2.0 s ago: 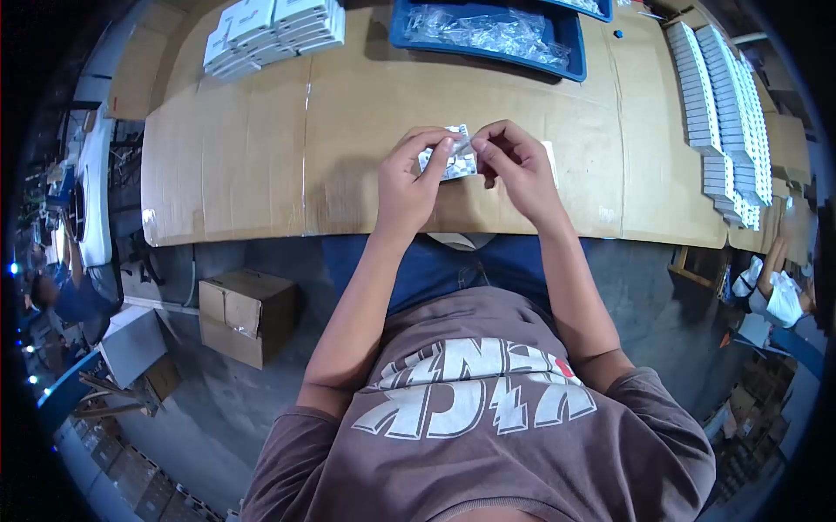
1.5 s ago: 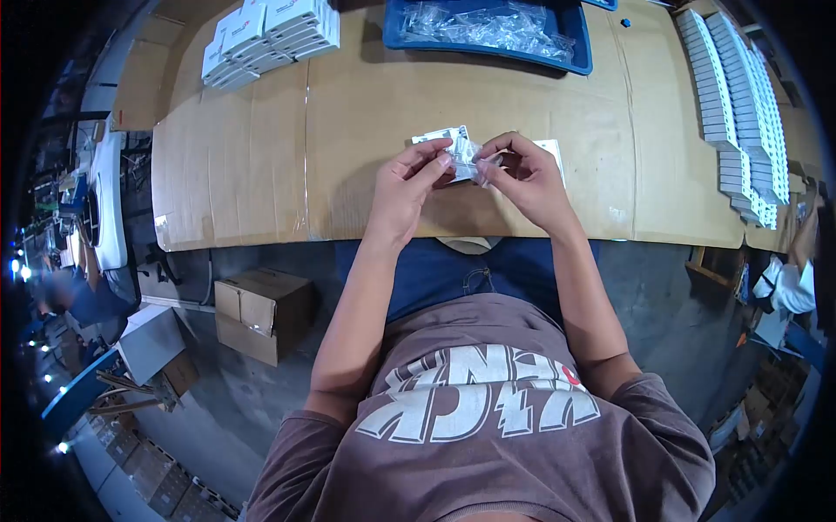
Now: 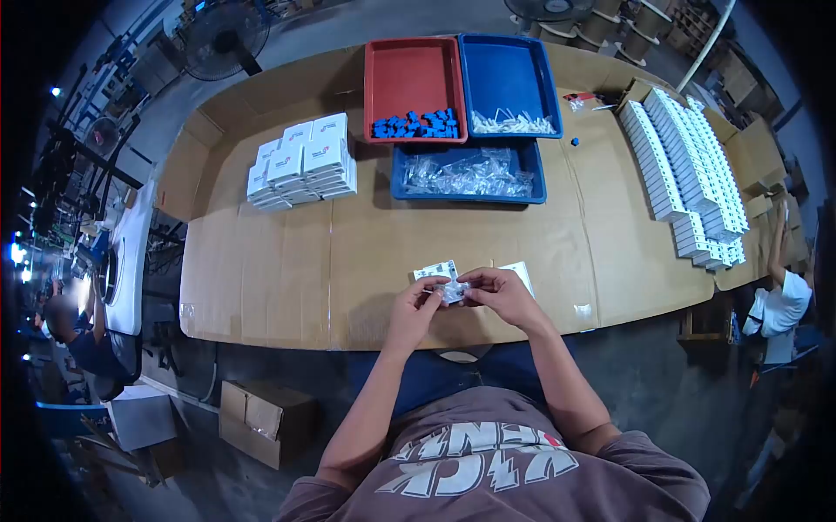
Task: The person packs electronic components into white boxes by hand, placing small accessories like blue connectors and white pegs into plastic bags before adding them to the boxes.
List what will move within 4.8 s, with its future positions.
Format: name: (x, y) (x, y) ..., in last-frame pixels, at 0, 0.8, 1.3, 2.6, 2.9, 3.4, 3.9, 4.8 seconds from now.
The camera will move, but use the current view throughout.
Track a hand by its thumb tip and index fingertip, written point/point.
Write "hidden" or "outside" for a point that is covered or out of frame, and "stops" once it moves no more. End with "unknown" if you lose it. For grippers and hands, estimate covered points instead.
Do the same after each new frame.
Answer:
left hand: (442, 293)/(447, 283) (460, 295)/(459, 283) (452, 290)/(454, 284) (446, 289)/(447, 285) (446, 286)/(448, 285) (446, 286)/(446, 280) (445, 285)/(444, 283) (454, 290)/(455, 287)
right hand: (469, 290)/(459, 280) (476, 290)/(471, 285) (464, 301)/(463, 297) (469, 289)/(466, 280) (468, 287)/(465, 278) (469, 285)/(466, 280) (467, 289)/(466, 285) (465, 289)/(464, 288)

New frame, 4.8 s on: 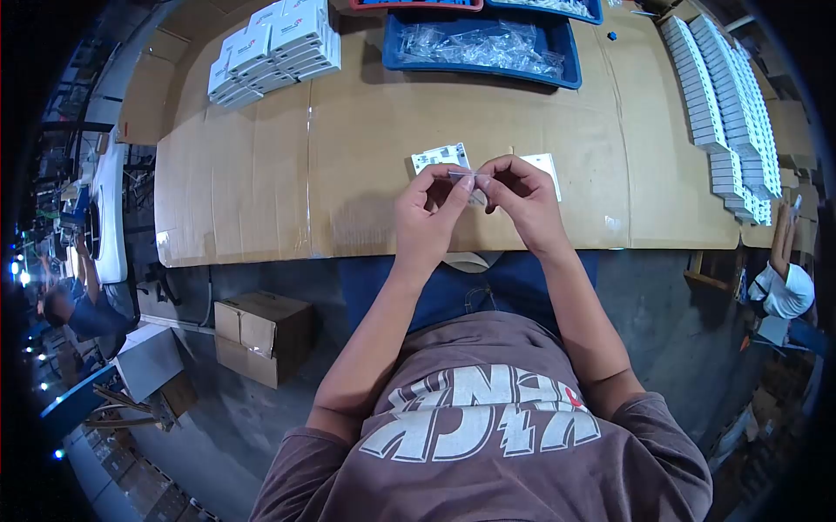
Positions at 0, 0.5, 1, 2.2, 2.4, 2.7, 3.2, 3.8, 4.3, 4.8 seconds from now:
small clear plastic bag of accessories: (473, 188) (461, 179) (461, 180) (456, 179) (458, 179) (452, 181) (447, 174) (444, 174) (445, 175) (452, 176)
left hand: (467, 180)/(467, 176) (440, 166)/(457, 165) (437, 173)/(445, 165) (441, 187)/(440, 172) (440, 188)/(439, 174) (448, 196)/(444, 172) (438, 184)/(434, 169) (433, 185)/(429, 180) (432, 182)/(428, 177) (445, 201)/(435, 181)
right hand: (481, 180)/(480, 178) (484, 181)/(481, 176) (479, 189)/(480, 174) (475, 190)/(469, 166) (476, 188)/(471, 164) (472, 192)/(466, 166) (466, 171)/(459, 159) (460, 176)/(459, 166) (464, 179)/(460, 172) (472, 183)/(470, 176)

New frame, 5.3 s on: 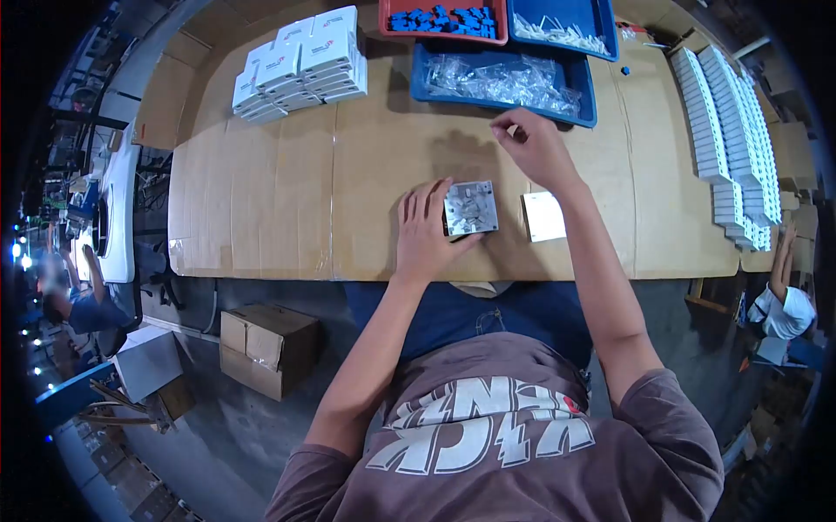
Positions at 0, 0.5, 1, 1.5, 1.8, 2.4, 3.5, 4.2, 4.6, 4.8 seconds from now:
small blue connector: hidden (463, 23) (508, 76) (493, 166) (474, 177) (451, 194) stops
right hand: (499, 131)/(497, 125) (452, 26)/(462, 19) (519, 82)/(509, 76) (501, 161)/(493, 156) (474, 183)/(479, 169) (462, 201)/(457, 182) (462, 199)/(456, 182) (461, 202)/(456, 186) (458, 211)/(455, 187) (497, 206)/(500, 178)

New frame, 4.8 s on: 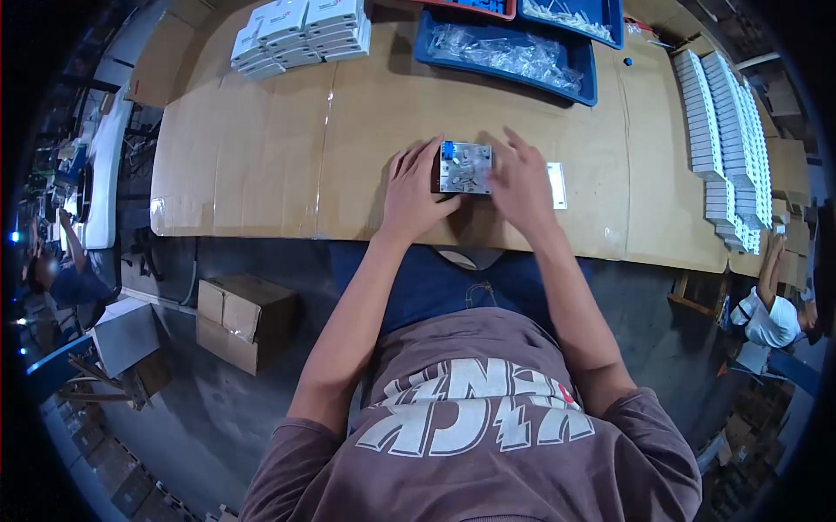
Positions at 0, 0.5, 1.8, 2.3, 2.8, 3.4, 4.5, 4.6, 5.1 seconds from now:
small clear plastic bag of accessories: (466, 170) (466, 167) (494, 180) (475, 198) (466, 194) (487, 197) (472, 205) (473, 206) (478, 217)
white square plastic box base: (465, 168) (466, 169) (499, 183) (478, 199) (471, 196) (491, 197) (477, 205) (478, 206) (482, 218)
white square plastic lid with logo: (545, 185) (543, 188) (580, 184) (578, 181) (560, 153) (516, 156) (484, 186) (484, 185) (490, 200)
small blue connector: (448, 150) (445, 152) (527, 175) (505, 217) (498, 213) (515, 214) (504, 219) (503, 220) (504, 232)
left hand: (462, 196)/(440, 138) (465, 192)/(435, 138) (444, 146)/(498, 141) (442, 155)/(505, 159) (432, 161)/(490, 155) (451, 160)/(509, 164) (445, 173)/(488, 168) (447, 174)/(488, 170) (458, 184)/(497, 185)
right hand: (494, 169)/(498, 141) (544, 197)/(570, 184) (585, 173)/(577, 161) (585, 173)/(575, 157) (612, 124)/(543, 103) (527, 146)/(491, 135) (480, 178)/(459, 183) (480, 178)/(465, 189) (484, 193)/(468, 201)

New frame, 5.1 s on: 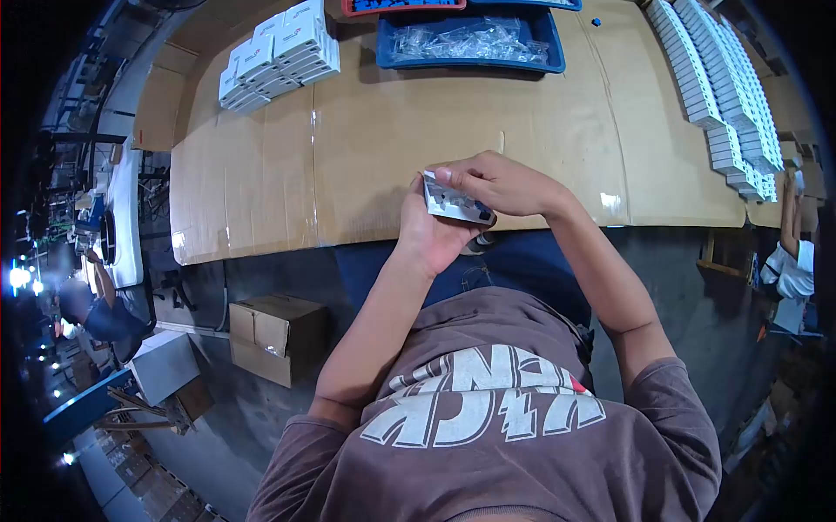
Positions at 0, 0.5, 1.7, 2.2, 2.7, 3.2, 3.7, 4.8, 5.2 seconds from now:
white square plastic box base: (457, 201) (457, 204) (446, 212) (443, 209) (432, 188) (431, 192) (445, 161) (447, 176) (450, 183)
white square plastic lid with logo: (456, 181) (455, 188) (441, 197) (441, 195) (432, 186) (435, 202) (451, 174) (446, 191) (450, 197)
left hand: (428, 173)/(466, 167) (432, 178)/(467, 174) (411, 176)/(447, 170) (410, 167)/(444, 158) (409, 167)/(423, 132) (455, 208)/(455, 168) (445, 180)/(426, 152) (442, 207)/(424, 148) (450, 217)/(442, 170)
right hand: (442, 175)/(438, 187) (434, 182)/(447, 200) (436, 204)/(418, 183) (447, 192)/(427, 175) (460, 184)/(452, 185) (467, 213)/(463, 190) (477, 189)/(472, 150) (467, 203)/(458, 162) (472, 213)/(464, 170)

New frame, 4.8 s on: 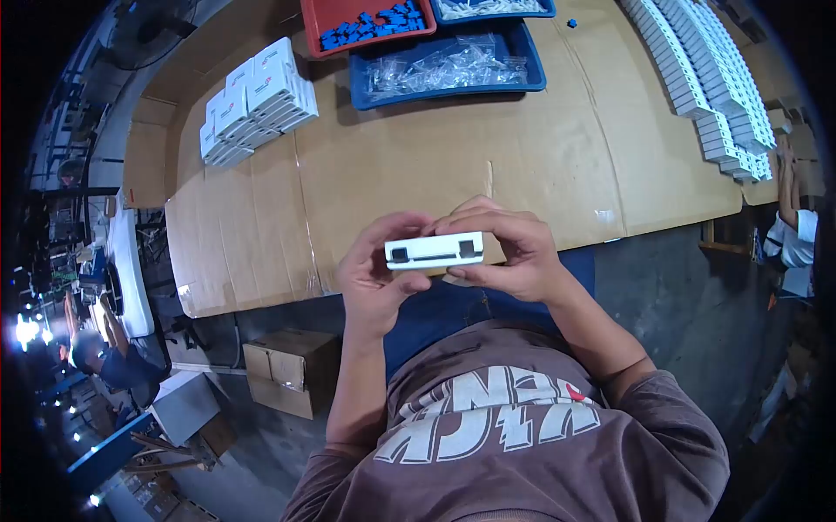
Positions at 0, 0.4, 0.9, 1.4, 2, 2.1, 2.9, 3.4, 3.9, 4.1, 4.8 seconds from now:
white square plastic box base: (435, 248) (439, 255) (450, 249) (453, 245) (460, 232) (458, 233) (448, 246) (428, 230) (503, 210) (534, 205) (770, 204)
white square plastic lid with logo: (436, 264) (441, 269) (453, 265) (454, 255) (463, 227) (462, 227) (457, 246) (473, 228) (491, 208) (524, 202) (769, 205)
left hand: (433, 282)/(410, 220) (443, 290)/(430, 243) (444, 283)/(431, 234) (404, 245)/(435, 214) (419, 223)/(481, 221) (417, 224)/(481, 223) (419, 237)/(476, 243) (411, 238)/(423, 226) (510, 229)/(493, 181) (534, 241)/(525, 180) (633, 256)/(642, 223)
right hand: (458, 270)/(445, 233) (463, 280)/(452, 240) (473, 273)/(460, 233) (469, 235)/(464, 207) (470, 192)/(462, 213) (466, 197)/(458, 219) (473, 198)/(439, 222) (564, 159)/(471, 158) (491, 257)/(509, 156) (530, 243)/(548, 157) (766, 194)/(780, 210)

